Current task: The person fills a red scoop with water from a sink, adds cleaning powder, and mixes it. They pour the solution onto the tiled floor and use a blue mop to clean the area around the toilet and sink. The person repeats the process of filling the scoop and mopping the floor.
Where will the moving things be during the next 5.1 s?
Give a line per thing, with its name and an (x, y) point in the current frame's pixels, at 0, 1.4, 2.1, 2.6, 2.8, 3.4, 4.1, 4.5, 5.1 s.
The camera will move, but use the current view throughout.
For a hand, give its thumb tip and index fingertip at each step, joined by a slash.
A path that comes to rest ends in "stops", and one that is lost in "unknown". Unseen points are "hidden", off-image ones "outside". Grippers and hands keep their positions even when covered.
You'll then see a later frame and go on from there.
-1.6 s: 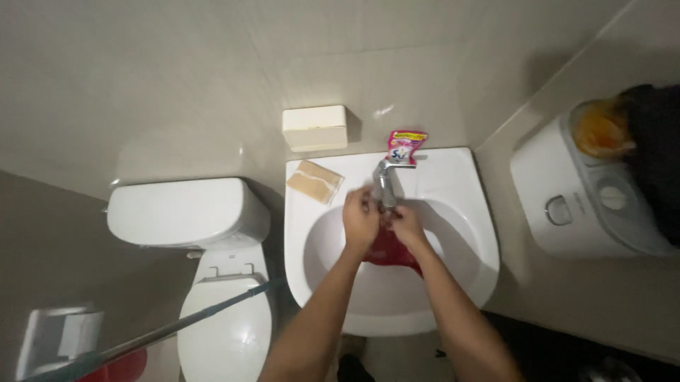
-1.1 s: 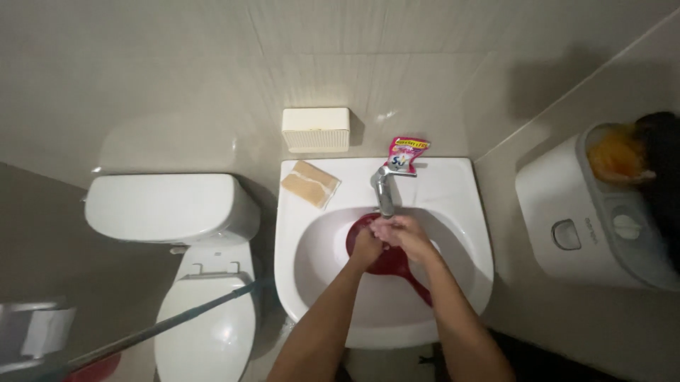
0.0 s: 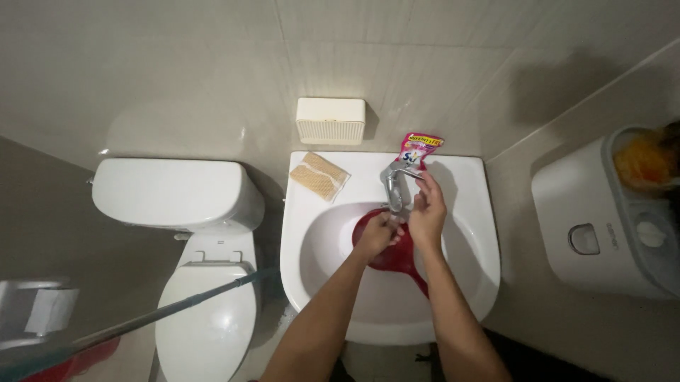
blue flat mop: (159, 313) outside outside outside outside outside outside outside outside
left hand: (396, 218)/(404, 223) (126, 380)/(78, 379) outside outside outside outside outside outside outside
right hand: (419, 197)/(424, 172) outside outside outside outside outside outside outside outside

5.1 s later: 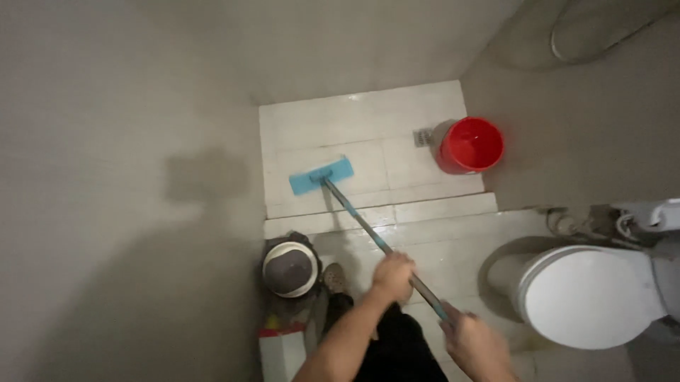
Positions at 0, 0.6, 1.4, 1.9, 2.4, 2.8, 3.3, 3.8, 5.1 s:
blue flat mop: (368, 229) (327, 220) (271, 175) (312, 232) (275, 171) (327, 234) (297, 184) (355, 238) (379, 233)
left hand: (410, 278)/(412, 276) (372, 278)/(372, 267) (305, 216)/(300, 207) (351, 300)/(353, 292) (302, 213)/(302, 204) (360, 300)/(366, 295) (326, 237)/(324, 227) (381, 300)/(386, 299) (398, 286)/(399, 286)
right hand: (444, 325)/(442, 299) (396, 321)/(401, 316) (298, 255)/(307, 237) (405, 355)/(397, 333) (302, 249)/(308, 236) (404, 358)/(402, 333) (329, 273)/(337, 258) (416, 367)/(419, 344) (424, 361)/(428, 342)

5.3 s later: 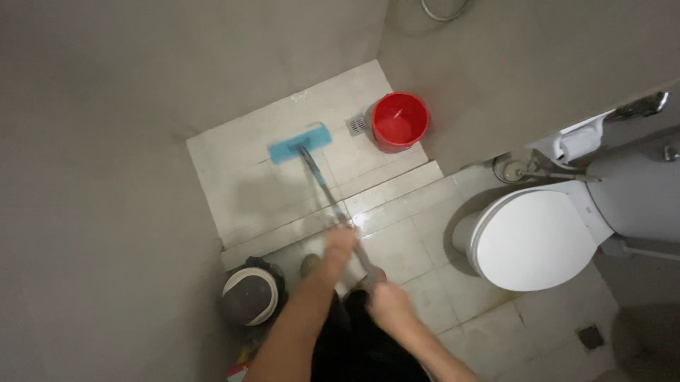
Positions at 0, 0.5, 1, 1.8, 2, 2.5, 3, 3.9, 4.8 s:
blue flat mop: (329, 196) (363, 249) (372, 248) (401, 258) (413, 262) (375, 178) (402, 265) (370, 241) (389, 174)
left hand: (353, 243)/(353, 235) (398, 311)/(401, 299) (392, 301)/(394, 299) (431, 319)/(427, 312) (439, 325)/(436, 316) (382, 225)/(386, 215) (443, 335)/(435, 319) (409, 291)/(408, 271) (394, 224)/(401, 206)
right hand: (380, 299)/(379, 276) (435, 377)/(435, 348) (427, 367)/(431, 346) outside/(464, 362) outside/(480, 372) (404, 279)/(405, 268) outside (450, 341)/(444, 326) (416, 266)/(419, 256)

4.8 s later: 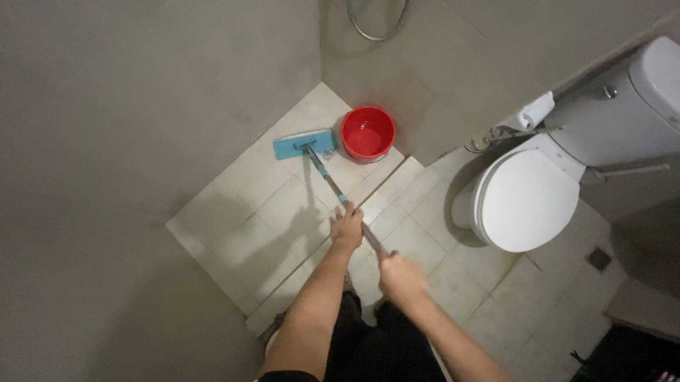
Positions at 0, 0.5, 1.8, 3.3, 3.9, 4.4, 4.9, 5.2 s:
blue flat mop: (337, 191) (399, 250) (407, 218) (230, 264) (289, 263) (232, 284) (184, 328) (157, 343)
left hand: (362, 234)/(362, 215) (448, 301)/(446, 287) (470, 243)/(467, 244) (261, 269)/(260, 275) (314, 244)/(313, 256) (233, 268)/(237, 271) (140, 346)/(151, 344) outside
right hand: (390, 272)/(390, 260) (504, 357)/(487, 331) (536, 261)/(521, 246) (285, 302)/(248, 286) (338, 273)/(313, 267) (226, 311)/(227, 304) outside outside

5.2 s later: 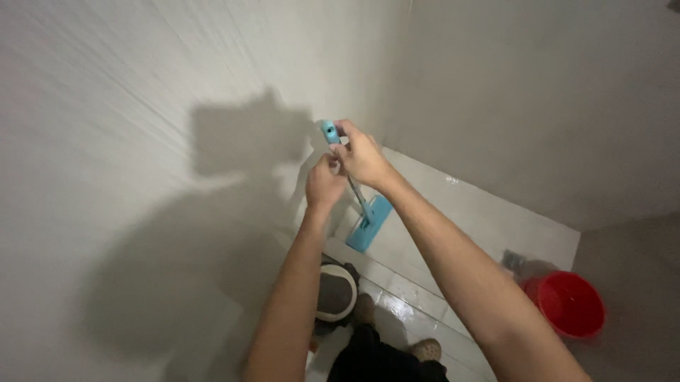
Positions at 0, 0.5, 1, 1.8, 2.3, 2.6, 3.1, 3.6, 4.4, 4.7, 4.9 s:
blue flat mop: (355, 189) (341, 186) (338, 183) (343, 184) stops
left hand: (348, 163)/(338, 159) (328, 160)/(318, 163) (323, 171)/(311, 168) (399, 212)/(395, 208) outside outside outside outside outside unknown
right hand: (333, 147)/(332, 130) (313, 161)/(311, 125) (317, 161)/(318, 125) (425, 217)/(421, 204) outside outside outside outside outside outside outside

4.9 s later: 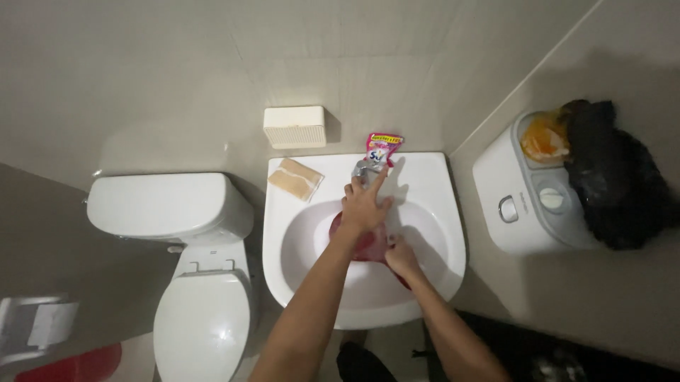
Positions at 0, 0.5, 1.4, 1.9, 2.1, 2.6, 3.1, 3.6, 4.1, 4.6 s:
red plastic scoop: (369, 244) (374, 241) (377, 237) (367, 218) (354, 219) (272, 247) (120, 333) outside outside outside
left hand: (391, 203)/(386, 168) (392, 196)/(386, 174) (377, 201)/(380, 168) (337, 195)/(335, 184) (315, 213)/(309, 202) (212, 289)/(212, 275) outside outside outside outside
right hand: (385, 245)/(388, 241) (386, 246)/(388, 253) (397, 242)/(397, 244) (393, 227)/(394, 234) (385, 227)/(388, 232) (313, 240)/(322, 250) (155, 314)/(173, 317) outside outside outside

